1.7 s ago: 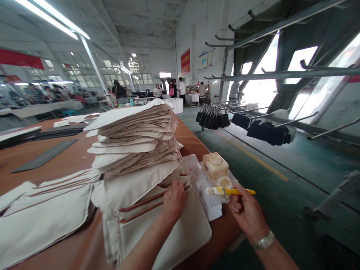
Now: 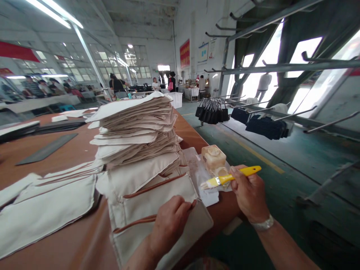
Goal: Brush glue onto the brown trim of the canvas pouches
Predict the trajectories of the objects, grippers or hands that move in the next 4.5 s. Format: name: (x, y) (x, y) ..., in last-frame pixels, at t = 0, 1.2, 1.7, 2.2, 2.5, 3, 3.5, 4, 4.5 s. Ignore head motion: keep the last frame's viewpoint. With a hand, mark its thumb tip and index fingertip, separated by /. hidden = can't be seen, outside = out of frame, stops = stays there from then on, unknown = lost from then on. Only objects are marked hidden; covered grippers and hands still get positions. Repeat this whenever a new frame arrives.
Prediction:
yellow glue brush: (229, 178) hidden (258, 194) (228, 187) (214, 183) (212, 186) (222, 198) (244, 199) (274, 170)
canvas pouch with brown trim: (163, 236) (251, 184) (151, 241) (167, 240) (175, 243) (178, 244) (147, 232) (147, 231) (143, 236)
left hand: (189, 208)/(190, 211) (204, 170)/(186, 164) (135, 207)/(140, 211) (175, 196)/(174, 201) (186, 202)/(186, 205) (189, 208)/(191, 212) (189, 222)/(191, 220) (188, 216)/(190, 215) (149, 148)/(164, 186)

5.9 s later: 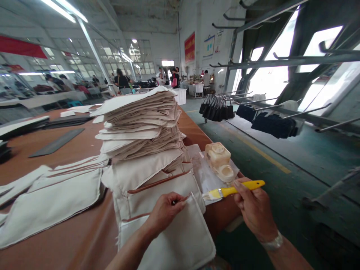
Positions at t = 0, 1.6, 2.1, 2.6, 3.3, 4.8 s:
yellow glue brush: (233, 190) hidden hidden (234, 191) (234, 181) hidden
canvas pouch with brown trim: (172, 238) (141, 239) outside (45, 224) stops
canvas pouch with brown trim: (155, 195) (155, 195) (155, 195) (160, 208) (179, 216) (147, 222)
left hand: (186, 203)/(186, 206) (169, 251)/(169, 249) (38, 190)/(25, 200) (175, 187)/(175, 184) (194, 188)/(192, 191) (192, 225)/(188, 226)

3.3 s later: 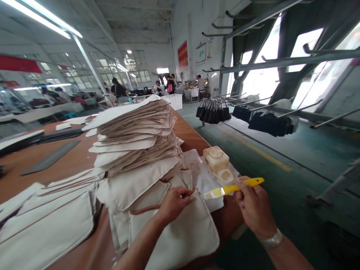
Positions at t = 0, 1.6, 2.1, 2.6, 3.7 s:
yellow glue brush: (233, 188) hidden hidden (248, 174) (239, 194)
canvas pouch with brown trim: (177, 232) (141, 245) hidden hidden outside
left hand: (194, 198)/(192, 201) (192, 242)/(188, 242) (171, 213)/(187, 227) unknown

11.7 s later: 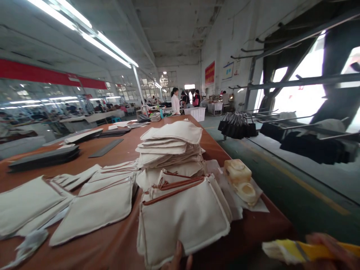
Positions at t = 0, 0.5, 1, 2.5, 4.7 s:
yellow glue brush: hidden (303, 241) (269, 207) (254, 207) (276, 195)
canvas pouch with brown trim: (184, 207) (185, 226) (187, 227) (181, 226) (180, 228)
bunch of canvas pouches: (179, 171) (183, 184) stops

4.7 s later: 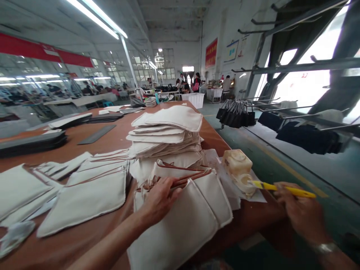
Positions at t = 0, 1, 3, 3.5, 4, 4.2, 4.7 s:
yellow glue brush: (280, 189) (232, 187) hidden hidden (298, 187) (264, 175) (260, 180)
canvas pouch with brown trim: (175, 225) (183, 240) (54, 248) (114, 194) stops
canvas pouch with brown trim: (215, 195) (215, 195) (215, 195) (186, 211) (192, 212) (191, 210) (188, 213)
left hand: (179, 189)/(180, 183) (202, 209)/(203, 210) (101, 197)/(86, 197) (178, 179)/(179, 175) (207, 180)/(204, 174) (207, 180)/(204, 179) (207, 186)/(207, 190)
right hand: (277, 187)/(275, 188) (236, 179)/(234, 185) unknown

